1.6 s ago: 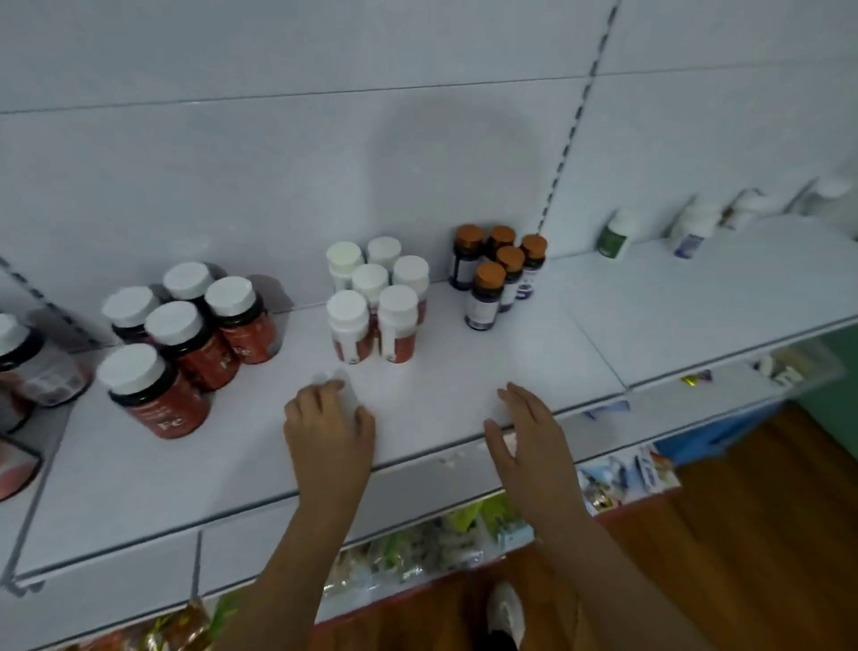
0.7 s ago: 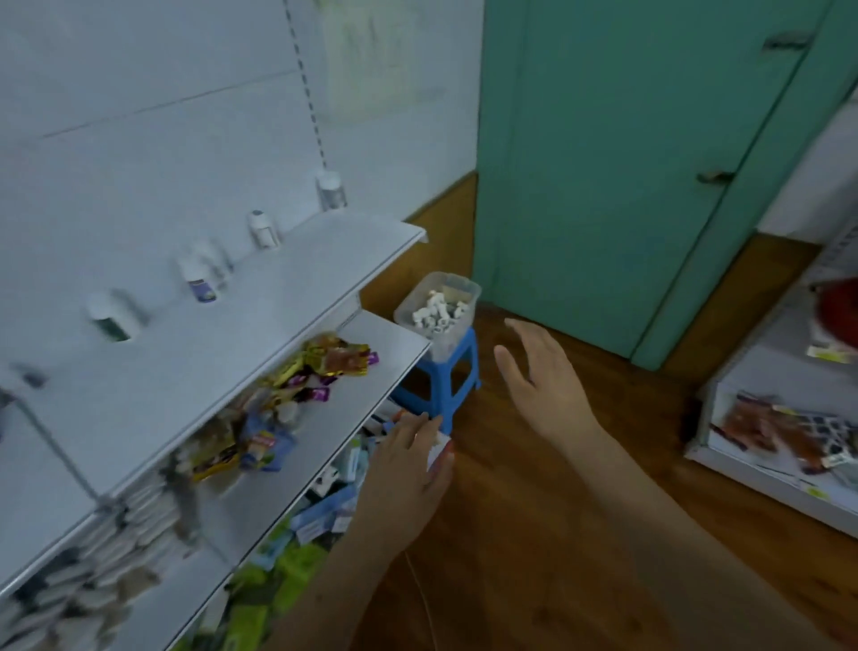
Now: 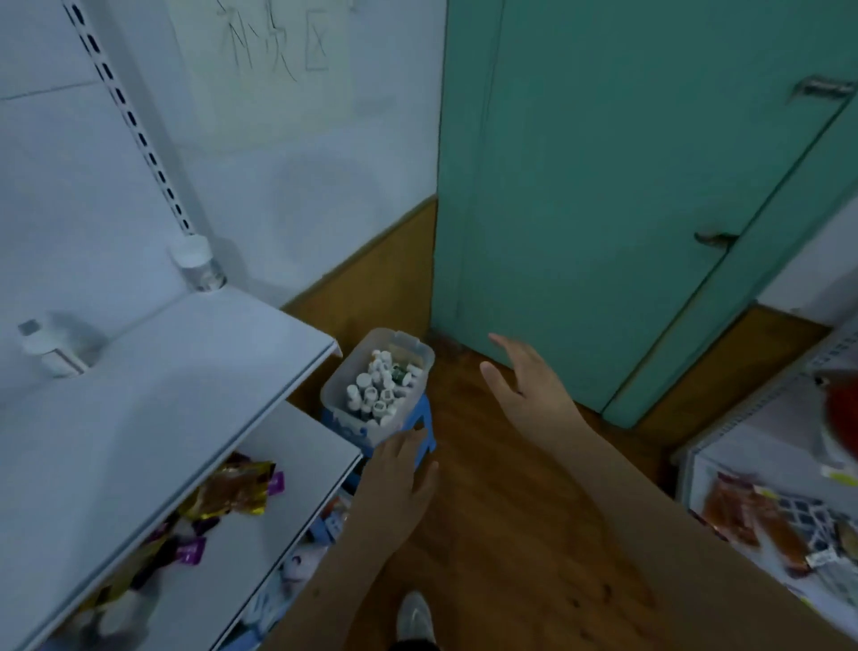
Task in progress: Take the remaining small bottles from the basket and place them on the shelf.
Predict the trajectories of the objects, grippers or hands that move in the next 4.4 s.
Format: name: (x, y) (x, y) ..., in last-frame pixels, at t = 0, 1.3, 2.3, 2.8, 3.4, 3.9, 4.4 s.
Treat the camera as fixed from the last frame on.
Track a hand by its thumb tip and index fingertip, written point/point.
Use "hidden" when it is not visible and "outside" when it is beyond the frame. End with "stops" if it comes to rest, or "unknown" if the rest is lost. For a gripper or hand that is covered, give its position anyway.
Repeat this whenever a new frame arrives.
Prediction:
white bottle with green label: hidden (375, 380) (374, 395) (356, 279) (251, 376) outside outside
white bottle with green label: hidden (397, 332) (401, 355) (356, 259) (247, 242) (8, 514) outside
left hand: (437, 458)/(425, 429) (385, 385)/(373, 396) (376, 397)/(363, 396) (348, 273)/(341, 274) (191, 353)/(227, 344) outside outside
right hand: (483, 361)/(490, 331) (412, 330)/(409, 328) (400, 361)/(392, 350) (348, 251)/(332, 245) (237, 197)/(205, 230) outside outside

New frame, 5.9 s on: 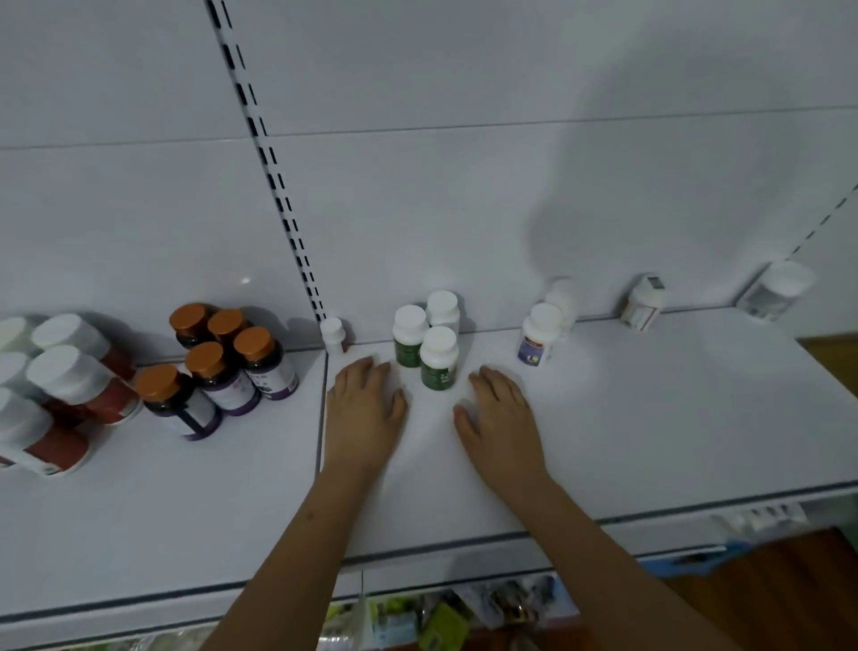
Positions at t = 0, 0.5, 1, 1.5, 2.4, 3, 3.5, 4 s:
white bottle with blue label: hidden hidden hidden hidden hidden hidden (747, 479) outside
white bottle with orange label: hidden hidden hidden hidden hidden (733, 498) (766, 461) outside
left hand: (399, 392)/(383, 367) (692, 532)/(678, 489) outside outside (796, 510)/(757, 511) (743, 529)/(705, 511) (753, 480)/(738, 476) outside
right hand: (460, 407)/(473, 383) (771, 466)/(758, 424) outside outside (847, 482)/(829, 468) (734, 500)/(725, 489) (772, 452)/(787, 461) outside

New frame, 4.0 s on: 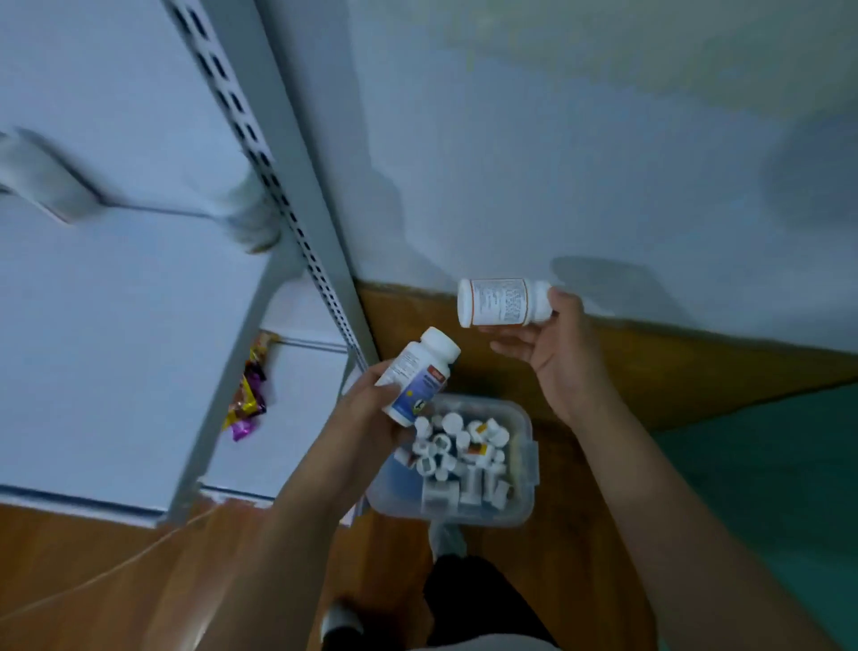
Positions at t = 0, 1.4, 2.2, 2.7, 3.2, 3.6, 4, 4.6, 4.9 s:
white bottle with blue label: (418, 376) outside outside outside outside stops
white bottle with orange label: (504, 302) outside (32, 222) stops
left hand: (411, 389)/(415, 368) outside outside outside outside outside outside outside outside
right hand: (545, 291)/(514, 292) outside outside outside outside outside outside outside outside

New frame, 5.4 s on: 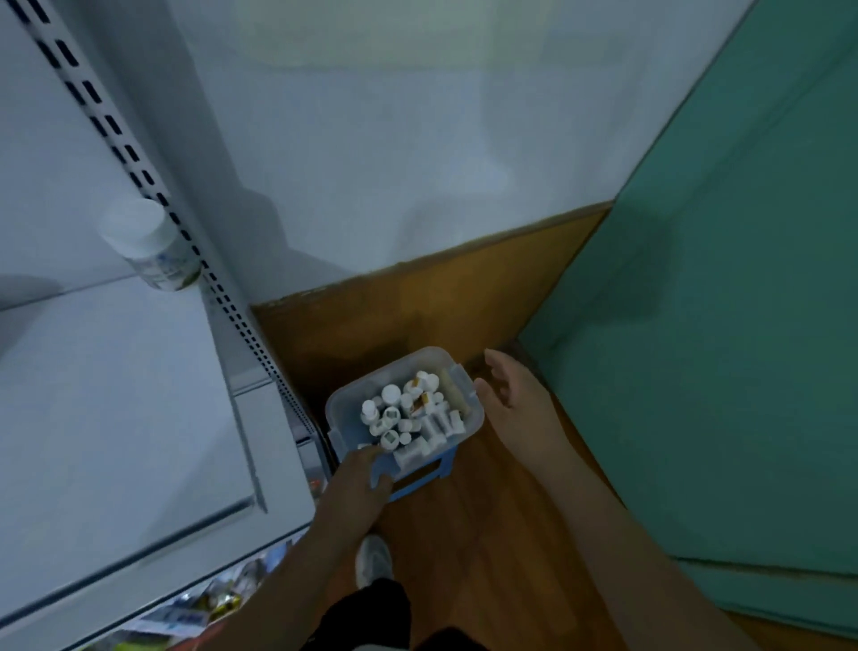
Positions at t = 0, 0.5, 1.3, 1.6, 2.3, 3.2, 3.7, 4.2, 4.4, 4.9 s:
white bottle with orange label: hidden hidden (387, 438) (376, 437) (357, 370) outside outside outside stops
white bottle with blue label: hidden hidden hidden (392, 391) (389, 343) (72, 446) (35, 359) (12, 372) outside outside
left hand: (387, 471)/(381, 445) (384, 453)/(372, 443) (398, 430)/(384, 437) (381, 434)/(367, 433) (348, 354)/(344, 348) outside outside outside outside outside
right hand: (476, 375)/(487, 348) (426, 382)/(425, 366) (383, 404)/(396, 393) (387, 397)/(389, 383) (393, 363)/(385, 330) (31, 498)/(29, 416) outside/(11, 323) outside outside outside

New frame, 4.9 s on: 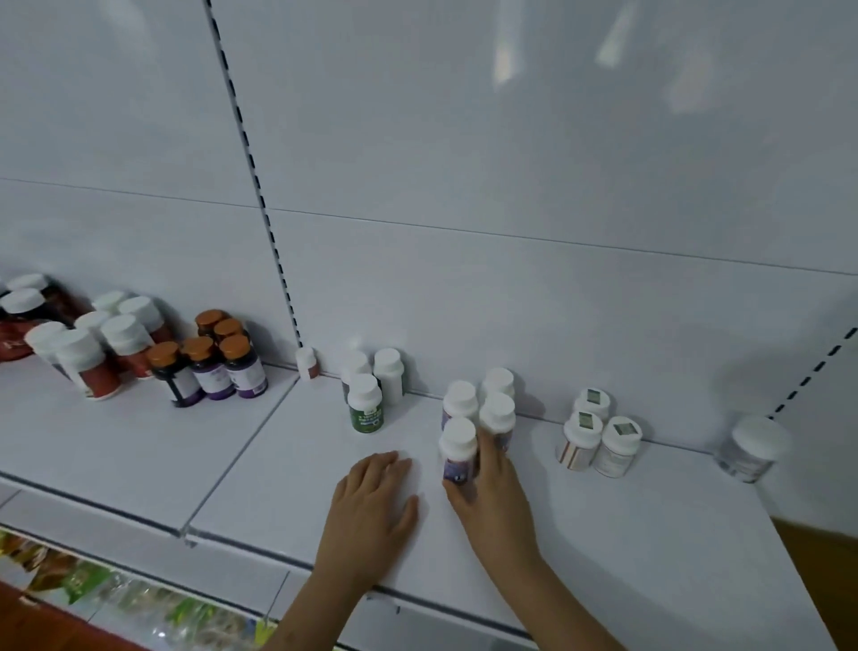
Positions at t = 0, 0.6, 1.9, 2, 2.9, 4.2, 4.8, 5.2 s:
left hand: (414, 499)/(407, 467) (407, 501)/(405, 469) outside outside outside outside outside outside
right hand: (441, 481)/(466, 440) (465, 490)/(482, 470) outside outside outside outside outside outside

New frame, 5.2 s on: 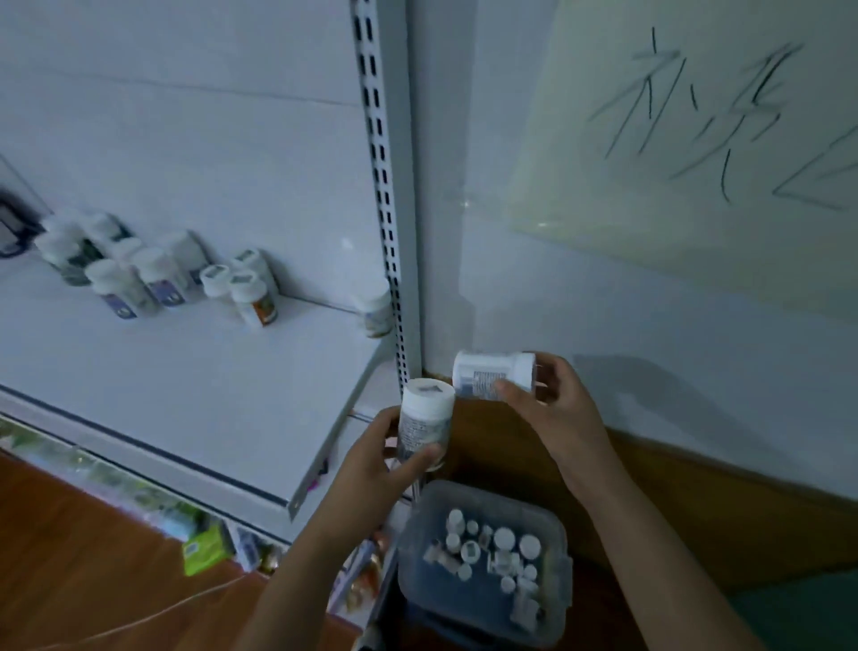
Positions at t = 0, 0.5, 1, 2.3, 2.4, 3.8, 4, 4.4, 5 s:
wide white jar with grey label: (425, 423) (269, 322) (317, 299) (324, 293) stops
wide white jar with grey label: (493, 376) (353, 334) (353, 338) (344, 336) stops
white bottle with orange label: (471, 552) (471, 552) (471, 552) (471, 552) (471, 552) hidden hidden (488, 560) (483, 481)
wide white jar with grey label: hidden hidden hidden hidden hidden (498, 601) (498, 598) (503, 585) (533, 498)
left hand: (437, 448)/(425, 409) (300, 347)/(285, 310) (325, 330)/(318, 316) (427, 384)/(435, 372) (476, 411)/(486, 396) (497, 574)/(494, 539) (495, 569)/(490, 542) (482, 568)/(474, 556) (485, 503)/(474, 487)
right hand: (499, 380)/(523, 353) (345, 342)/(371, 304) (337, 367)/(371, 339) (511, 377)/(528, 348) (546, 394)/(561, 368) (493, 580)/(516, 591) (490, 571)/(510, 594) (497, 559)/(514, 588) (524, 493)/(536, 483)

